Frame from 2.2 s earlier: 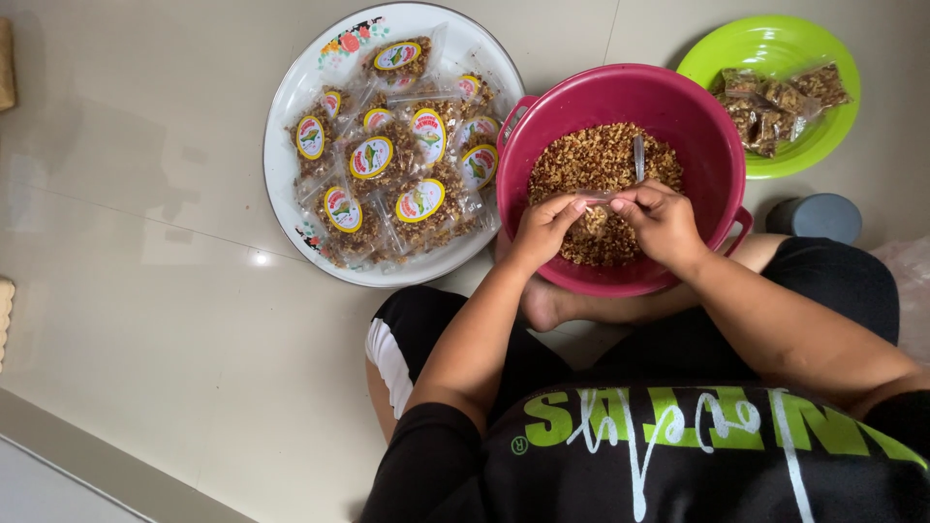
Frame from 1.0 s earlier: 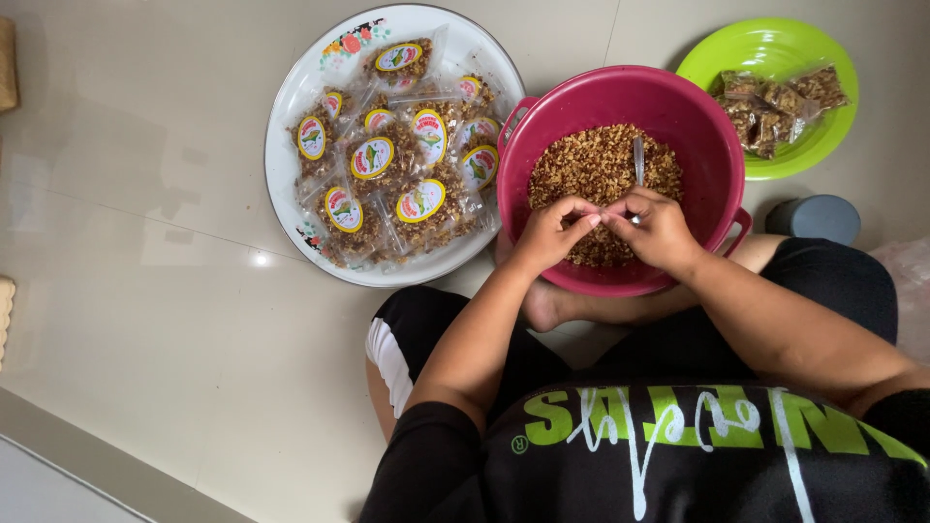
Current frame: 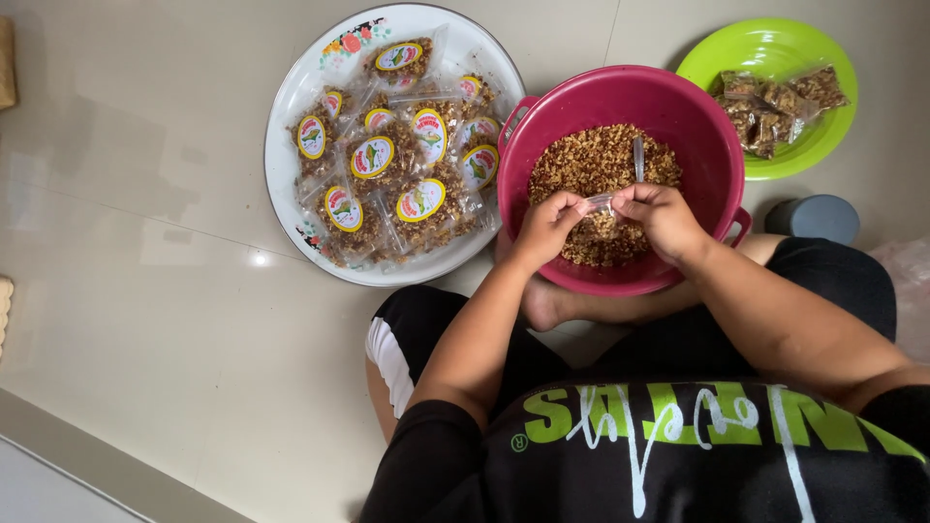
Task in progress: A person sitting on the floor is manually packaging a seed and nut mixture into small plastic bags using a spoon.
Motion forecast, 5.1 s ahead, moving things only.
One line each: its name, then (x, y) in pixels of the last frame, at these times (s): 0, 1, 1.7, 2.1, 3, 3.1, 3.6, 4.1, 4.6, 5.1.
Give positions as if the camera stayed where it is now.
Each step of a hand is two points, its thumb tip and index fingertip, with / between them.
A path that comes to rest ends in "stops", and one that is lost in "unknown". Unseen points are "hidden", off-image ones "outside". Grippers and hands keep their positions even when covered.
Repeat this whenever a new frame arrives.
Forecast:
small clear plastic bag: (600, 214) (595, 204) (590, 206) (588, 203) (602, 215) (605, 209) (595, 192) (564, 172) (614, 210) (617, 222)
metal spoon: (639, 164) (639, 164) (639, 164) (639, 164) (639, 164) (639, 164) (639, 164) (639, 186) (629, 155) (558, 105)
left hand: (584, 206)/(587, 207) (580, 198)/(580, 197) (602, 213)/(596, 208) (601, 217)/(598, 214) (610, 243)/(587, 250) (610, 237)/(600, 248) (597, 208)/(596, 219) (569, 189)/(576, 191) (602, 224)/(590, 236) (607, 237)/(585, 239)
right hand: (612, 200)/(610, 204) (590, 238)/(594, 236) (593, 234)/(601, 245) (594, 233)/(602, 244) (591, 217)/(587, 231) (590, 210)/(583, 226) (641, 169)/(597, 186) (633, 161)/(639, 155) (631, 174)/(654, 156) (579, 85)/(579, 89)

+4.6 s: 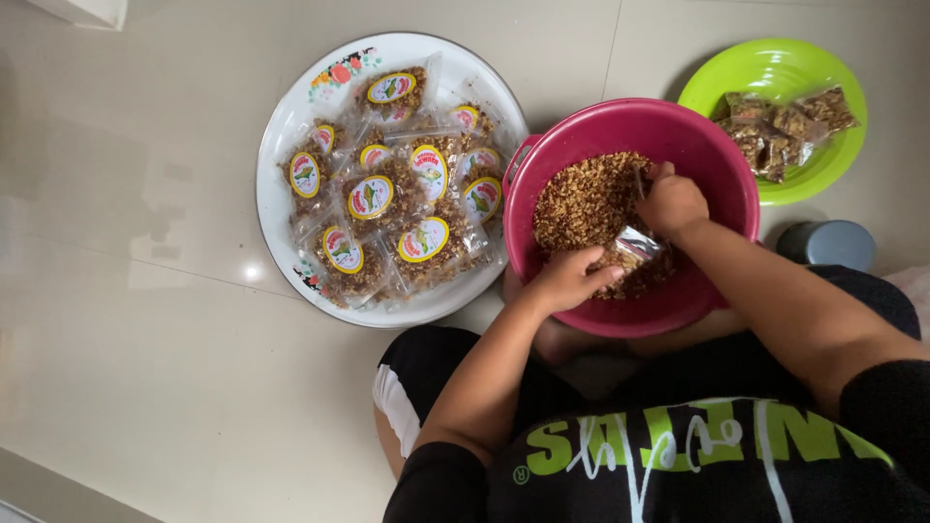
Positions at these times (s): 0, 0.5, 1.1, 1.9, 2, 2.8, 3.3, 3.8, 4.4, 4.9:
small clear plastic bag: (631, 251) (634, 263) (611, 236) (615, 256) (612, 254) (610, 244) (611, 248) (613, 251) (620, 249) (626, 263)
metal spoon: (639, 186) (568, 144) (549, 161) stops
left hand: (619, 268)/(606, 277) (625, 280)/(601, 280) (618, 261)/(615, 243) (630, 268)/(622, 259) (632, 262)/(625, 250) (620, 255)/(620, 236) (626, 251)/(623, 239) (621, 255)/(618, 250) (626, 275)/(622, 270) (628, 282)/(614, 291)
right hand: (641, 202)/(664, 183) (588, 122)/(588, 125) (662, 176)/(656, 183) (605, 290)/(612, 268) (608, 284)/(624, 292) (610, 263)/(617, 275) (611, 268)/(617, 276) (607, 256)/(613, 273) (616, 246)/(616, 231) (609, 263)/(610, 254)

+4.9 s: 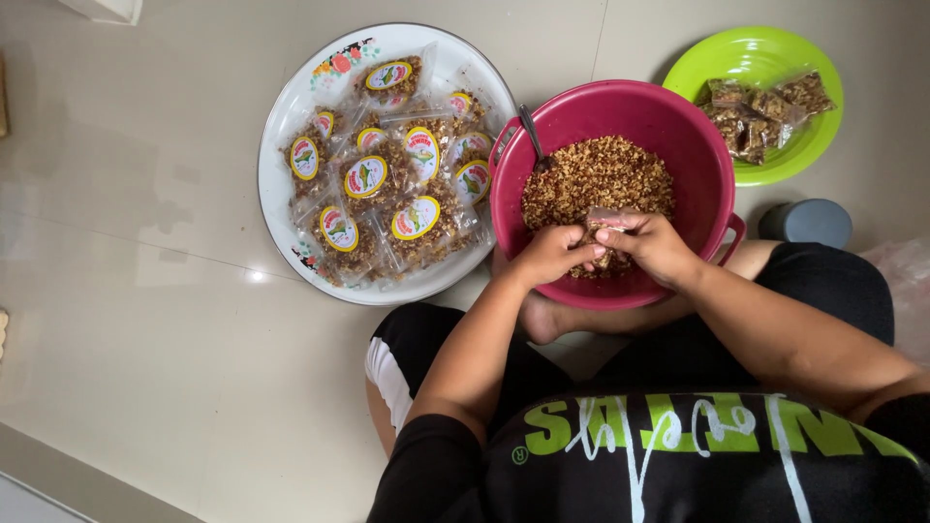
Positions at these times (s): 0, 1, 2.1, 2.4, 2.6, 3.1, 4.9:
small clear plastic bag: (604, 234) (608, 235) (792, 143) (779, 127) stops
left hand: (607, 253)/(595, 263) (600, 253)/(594, 258) (596, 243)/(602, 238) stops
right hand: (589, 234)/(591, 227) (591, 234)/(594, 220) (813, 131)/(818, 146) (810, 129)/(815, 125) (851, 129)/(850, 123) outside unknown

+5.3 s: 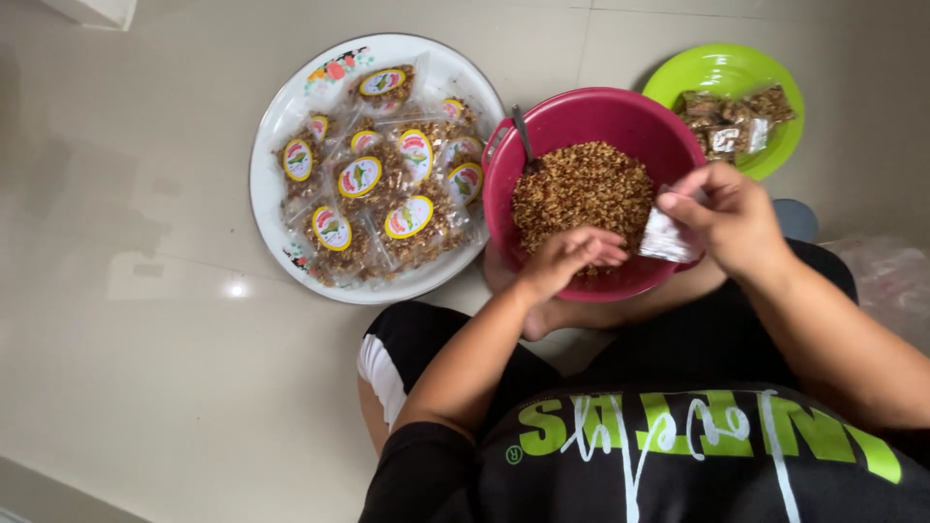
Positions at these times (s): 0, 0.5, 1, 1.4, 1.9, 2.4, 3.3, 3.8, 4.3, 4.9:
small clear plastic bag: (667, 235) (636, 241) (628, 244) (616, 221) (616, 233) (591, 233) (594, 219) (597, 220) (597, 227) (579, 231)
spare clear plastic bag: (671, 228) (643, 231) (644, 237) (679, 211) hidden hidden hidden hidden hidden hidden
left hand: (601, 241)/(621, 240) (619, 248)/(624, 254) (610, 250)/(611, 249) (590, 235)/(591, 241) (596, 238)/(593, 240) (580, 235)/(578, 237) stops
right hand: (661, 204)/(677, 197) (645, 211)/(656, 210) (670, 230)/(665, 231) (725, 204)/(722, 210) (886, 223)/(897, 212) (605, 212)/(616, 175) unknown

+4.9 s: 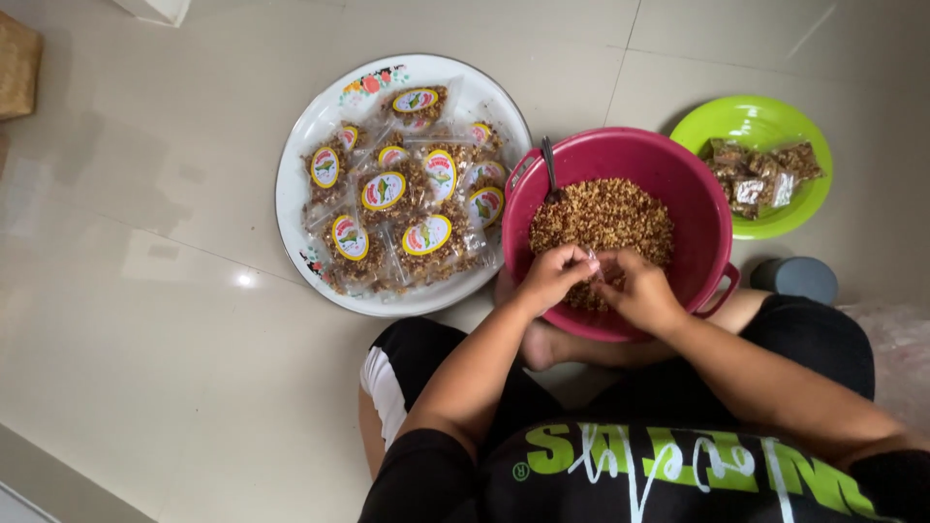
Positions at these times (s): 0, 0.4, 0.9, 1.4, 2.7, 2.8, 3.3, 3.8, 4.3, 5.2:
small clear plastic bag: (597, 267) (600, 273) (594, 262) (593, 267) (615, 256) (615, 257) (612, 259) (609, 279) stops
left hand: (598, 265)/(593, 267) (597, 261)/(595, 264) (609, 283)/(605, 235) (609, 288)/(604, 244) (581, 255)/(586, 239) (588, 256)/(587, 235) (588, 260)/(588, 236) (617, 304)/(620, 256) (615, 305)/(615, 260) (618, 297)/(615, 268)
right hand: (591, 290)/(597, 267) (594, 271)/(587, 266) (607, 266)/(604, 269) (611, 259)/(611, 272) (636, 264)/(638, 233) (636, 264)/(638, 233) (631, 268)/(631, 236) (620, 283)/(617, 247) (609, 281)/(610, 246) (544, 183)/(554, 176)

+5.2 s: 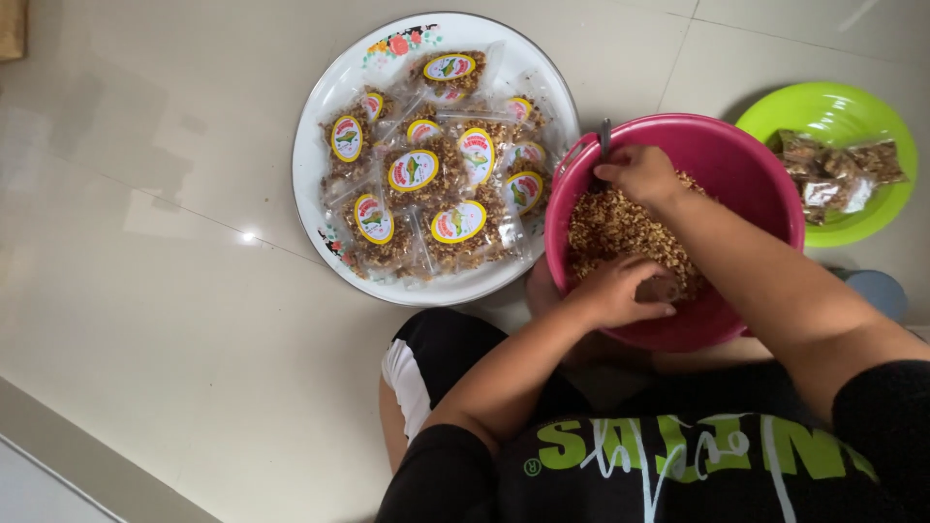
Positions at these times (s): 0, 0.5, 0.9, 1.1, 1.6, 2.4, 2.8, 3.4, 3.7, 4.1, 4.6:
metal spoon: (604, 151) (630, 183) (688, 237) (699, 246) (790, 246) (706, 239) (684, 263) (759, 237) (787, 236) (773, 240) (749, 262)
small clear plastic bag: (657, 288) (658, 287) (642, 252) (635, 254) (638, 263) (637, 259) (620, 244) (630, 252) (639, 257) (636, 258) (629, 261)
left hand: (675, 309)/(671, 275) (672, 308)/(673, 271) (660, 273)/(647, 229) (654, 271)/(642, 230) (657, 284)/(644, 241) (654, 275)/(645, 237) (646, 255)/(632, 222) (647, 269)/(637, 231) (652, 275)/(645, 236) stops
right hand: (594, 171)/(605, 163) (625, 185)/(629, 180) (669, 235)/(665, 247) (693, 231)/(691, 237) (799, 224)/(792, 225) (705, 243)/(702, 239) (667, 257)/(657, 264) (790, 210)/(768, 218) (822, 213)/(800, 220) (791, 220)/(773, 222) (762, 247)/(750, 246)

